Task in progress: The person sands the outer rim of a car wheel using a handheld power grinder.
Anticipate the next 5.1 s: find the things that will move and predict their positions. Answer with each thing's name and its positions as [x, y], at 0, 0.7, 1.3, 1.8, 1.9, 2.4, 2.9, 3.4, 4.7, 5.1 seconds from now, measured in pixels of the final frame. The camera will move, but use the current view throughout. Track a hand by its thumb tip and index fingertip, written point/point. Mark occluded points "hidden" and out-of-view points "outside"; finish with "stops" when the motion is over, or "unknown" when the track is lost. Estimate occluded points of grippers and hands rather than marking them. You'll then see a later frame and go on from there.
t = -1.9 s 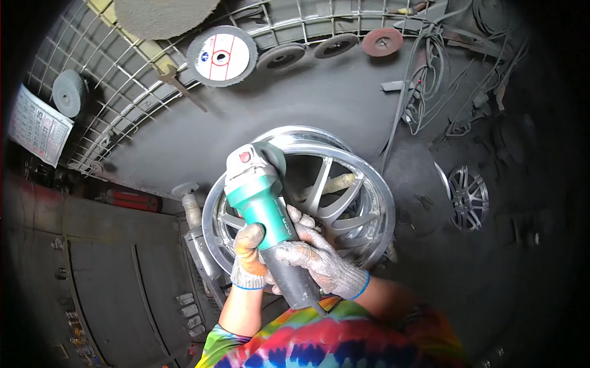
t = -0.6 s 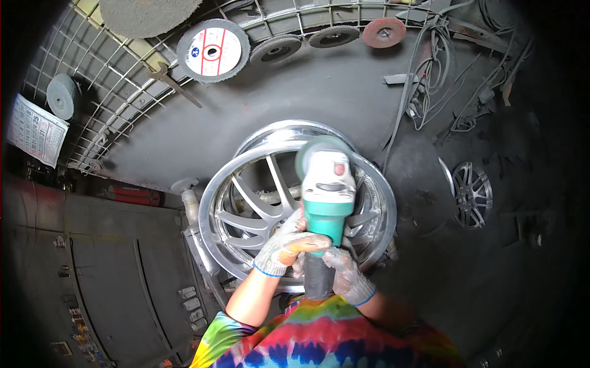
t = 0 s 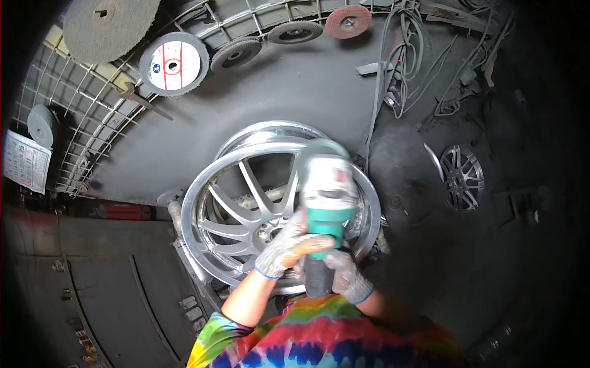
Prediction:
green angle grinder: [326, 221] [216, 262] [262, 221] [312, 208] [312, 211] [215, 274] [264, 226] [211, 258] [238, 223] [193, 275]
left hand: [330, 240]/[336, 219] [205, 273]/[229, 248] [268, 230]/[271, 208] [296, 236]/[310, 212] [302, 243]/[316, 220] [202, 287]/[231, 255] [264, 246]/[281, 211] [206, 272]/[233, 242] [233, 230]/[254, 211] [180, 285]/[205, 264]
right hand: [326, 260]/[298, 247] [229, 286]/[225, 271] [272, 257]/[258, 234] [323, 239]/[309, 222] [320, 244]/[304, 227] [234, 293]/[232, 274] [272, 272]/[260, 241] [225, 284]/[220, 261] [245, 251]/[236, 245] [200, 298]/[198, 280]

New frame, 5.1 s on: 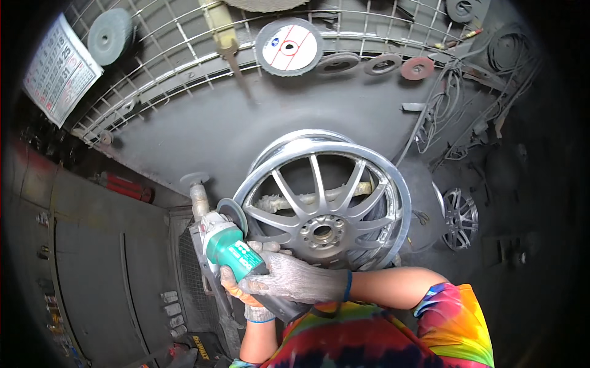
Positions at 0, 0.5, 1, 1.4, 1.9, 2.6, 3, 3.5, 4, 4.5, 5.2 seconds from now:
green angle grinder: [240, 258] [370, 208] [244, 241] [310, 204] [289, 222] [361, 200] [292, 231] [278, 235] [263, 251] [329, 206] [247, 259]
left hand: [220, 268]/[258, 247] [369, 220]/[366, 210] [222, 252]/[263, 232] [307, 194]/[324, 189] [283, 237]/[308, 210] [369, 211]/[364, 209] [312, 252]/[311, 228] [295, 247]/[296, 230] [268, 264]/[282, 242] [330, 215]/[337, 201] [231, 267]/[264, 244]
right hand: [249, 284]/[240, 265] [367, 238]/[342, 227] [248, 274]/[241, 254] [315, 233]/[299, 221] [298, 262]/[283, 239] [364, 235]/[330, 229] [306, 266]/[293, 236] [299, 265]/[288, 236] [281, 282]/[275, 256] [326, 242]/[313, 226] [267, 287]/[257, 258]

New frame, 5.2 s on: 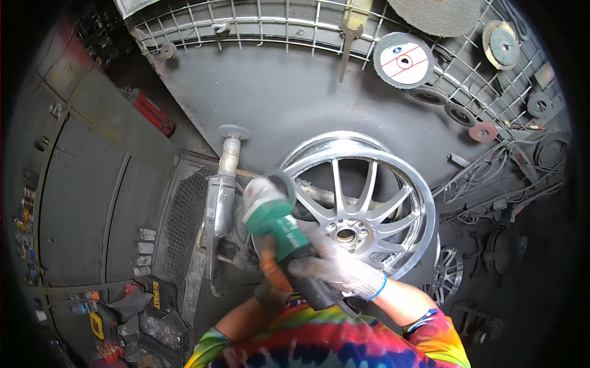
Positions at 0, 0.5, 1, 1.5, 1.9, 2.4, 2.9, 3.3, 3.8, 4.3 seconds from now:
green angle grinder: [281, 232] [298, 217] [310, 211] [275, 221] [377, 209] [301, 222] [373, 215] [369, 229] [325, 208] [383, 251]
left hand: [261, 233]/[303, 224] [286, 224]/[315, 215] [293, 202]/[321, 202] [243, 208]/[288, 207] [377, 199]/[381, 205] [298, 238]/[324, 216] [389, 233]/[381, 218] [375, 253]/[371, 229] [324, 226]/[323, 206] [389, 273]/[385, 251]
right hand: [294, 268]/[287, 235] [306, 261]/[301, 226] [318, 244]/[308, 219] [279, 250]/[271, 230] [378, 243]/[352, 230] [305, 263]/[304, 225] [361, 254]/[352, 231] [350, 261]/[352, 232] [325, 243]/[326, 225] [357, 270]/[356, 257]

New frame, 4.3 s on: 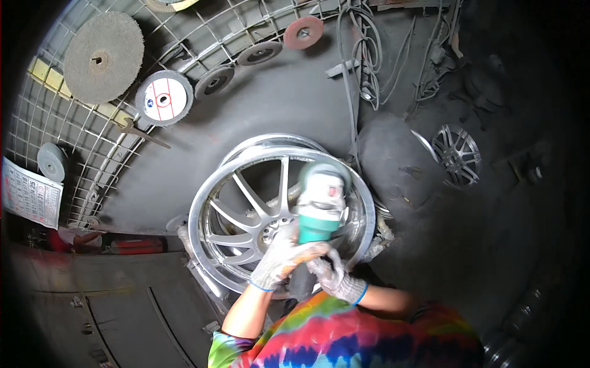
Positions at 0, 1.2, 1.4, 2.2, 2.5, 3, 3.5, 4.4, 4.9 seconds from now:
green angle grinder: [316, 228] [215, 321] [220, 314] [237, 275] [242, 250] [262, 229] [254, 232] [296, 200] [240, 249]
silver alloy car wheel: [281, 223] [293, 216] [295, 214] [279, 220] stops
left hand: [325, 249]/[318, 227] [217, 340]/[222, 307] [219, 329]/[225, 298] [242, 283]/[247, 258] [254, 255]/[257, 238] [277, 246]/[267, 222] [269, 240]/[262, 222] [302, 227]/[295, 199] [255, 254]/[253, 236]
right hand: [307, 261]/[304, 248] [318, 158]/[316, 170] [301, 160]/[299, 165] [255, 290]/[252, 267] [265, 271]/[257, 254] [277, 263]/[266, 241] [275, 257]/[266, 240] [298, 240]/[295, 223] [265, 268]/[253, 247]

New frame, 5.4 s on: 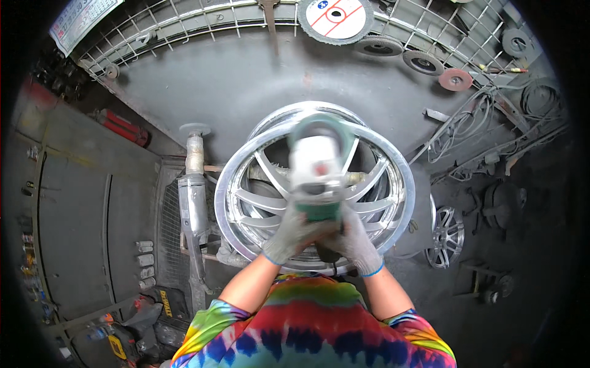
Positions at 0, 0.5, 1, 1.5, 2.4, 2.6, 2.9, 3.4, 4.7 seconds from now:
green angle grinder: [319, 201] [326, 193] [255, 219] [367, 194] [336, 191] [310, 189] [297, 199] [282, 199] [306, 195]
left hand: [332, 221]/[328, 193] [333, 207]/[331, 188] [260, 231]/[282, 204] [375, 212]/[372, 195] [334, 214]/[341, 190] [321, 226]/[331, 208] [321, 222]/[321, 198] [301, 221]/[307, 194] [315, 225]/[317, 201]
right hand: [314, 231]/[319, 203] [318, 228]/[319, 204] [279, 262]/[275, 229] [341, 239]/[335, 215] [319, 241]/[310, 213] [305, 245]/[303, 201] [317, 246]/[311, 200] [302, 239]/[296, 204] [304, 243]/[298, 211]

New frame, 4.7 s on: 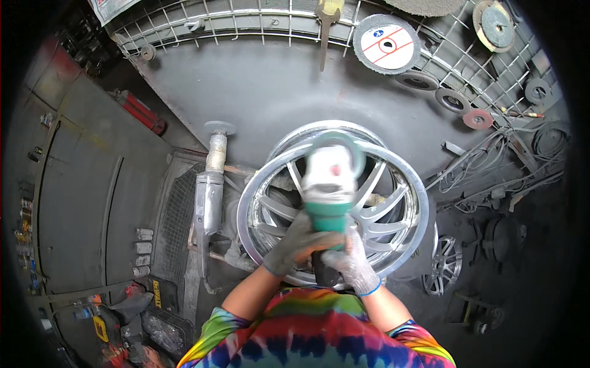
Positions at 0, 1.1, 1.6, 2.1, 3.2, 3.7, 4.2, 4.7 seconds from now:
green angle grinder: [328, 210] [270, 235] [383, 219] [349, 221] [363, 210] [249, 243] [326, 209] [272, 233]
left hand: [334, 239]/[337, 217] [272, 262]/[306, 227] [390, 230]/[398, 220] [349, 250]/[370, 216] [360, 214]/[371, 212] [239, 255]/[270, 235] [322, 235]/[344, 213] [268, 248]/[294, 223]
right hand: [321, 255]/[319, 224] [291, 276]/[278, 231] [384, 258]/[349, 240] [363, 278]/[330, 245] [370, 241]/[326, 232] [254, 271]/[250, 249] [318, 252]/[305, 229] [285, 263]/[279, 238]

